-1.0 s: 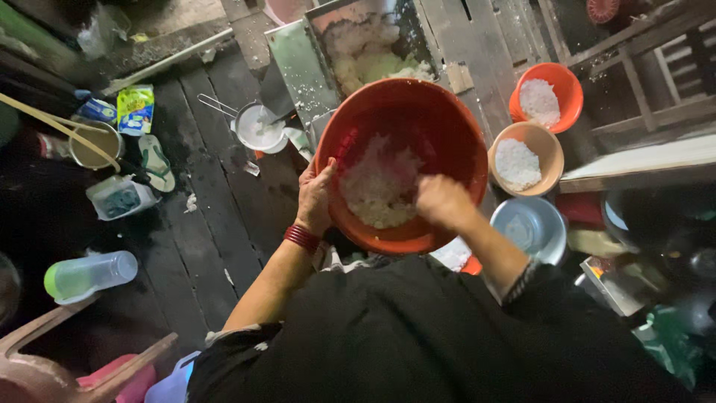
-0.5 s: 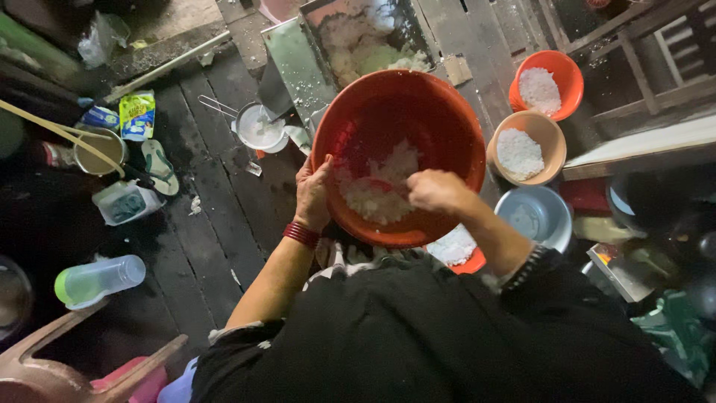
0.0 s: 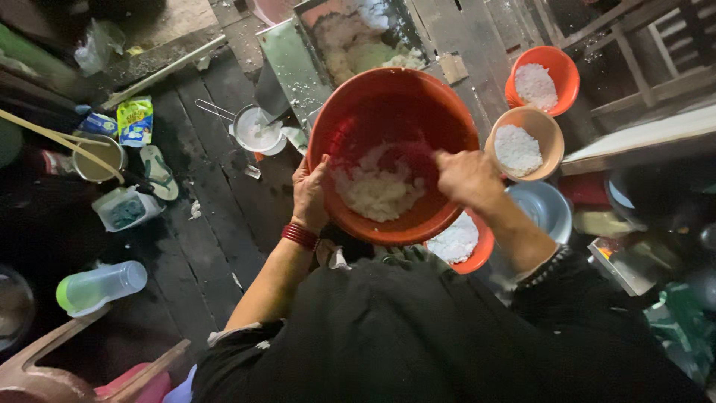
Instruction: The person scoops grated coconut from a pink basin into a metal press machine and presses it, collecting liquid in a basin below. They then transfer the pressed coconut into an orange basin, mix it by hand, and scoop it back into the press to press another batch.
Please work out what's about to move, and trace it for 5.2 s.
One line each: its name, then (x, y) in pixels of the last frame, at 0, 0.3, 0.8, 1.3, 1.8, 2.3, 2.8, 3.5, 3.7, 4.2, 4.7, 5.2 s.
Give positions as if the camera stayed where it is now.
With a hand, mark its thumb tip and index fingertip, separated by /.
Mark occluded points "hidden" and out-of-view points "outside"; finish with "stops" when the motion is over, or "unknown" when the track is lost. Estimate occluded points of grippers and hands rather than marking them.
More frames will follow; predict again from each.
large orange basin: (393, 156) (405, 156) (402, 151) (397, 151) (393, 154) (415, 70) outside outside outside outside outside outside
pink plastic spoon: (427, 156) (407, 207) (399, 167) (406, 13) (410, 119) (403, 49) outside outside outside outside hidden hidden
left hand: (328, 158)/(328, 143) (344, 164)/(343, 150) (336, 159)/(334, 147) (328, 152)/(327, 137) (348, 197)/(351, 192) (341, 143)/(346, 127) (306, 26)/(299, 20) (308, 40)/(285, 6) (305, 38)/(265, 1) (291, 41)/outside (299, 27)/outside outside
right hand: (448, 185)/(440, 176) (410, 223)/(416, 219) (411, 174)/(405, 168) (430, 49)/(413, 19) (415, 134)/(417, 130) (425, 75)/(404, 39) outside outside outside outside (360, 4)/outside outside

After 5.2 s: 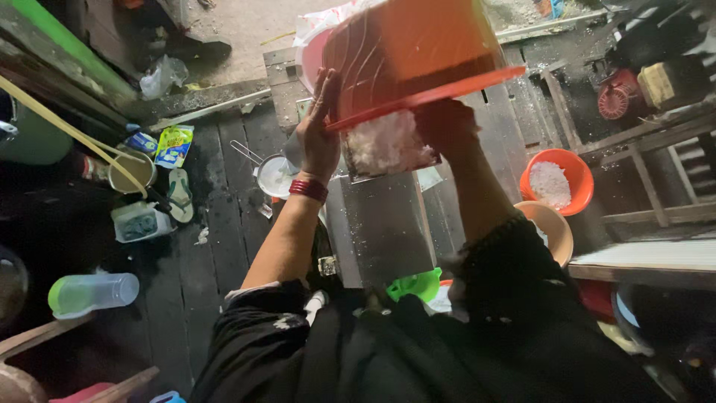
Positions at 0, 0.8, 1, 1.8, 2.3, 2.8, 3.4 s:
large orange basin: (416, 58) (283, 77) (210, 112) (228, 206) (216, 224) (242, 218) (248, 222)
pink plastic spoon: hidden (402, 140) (396, 146) (398, 132) (408, 123) (406, 148) (394, 146)
left hand: (338, 96)/(335, 62) (252, 138)/(233, 123) (234, 188)/(205, 187) (236, 262)/(236, 265) (229, 274)/(226, 276) (246, 268)/(245, 270) (252, 271)/(250, 273)
right hand: (414, 100)/(414, 86) (412, 145)/(414, 150) (400, 147)/(403, 153) (398, 138)/(408, 136) (409, 136)/(432, 142) (408, 149)/(409, 150) (396, 149)/(395, 151)

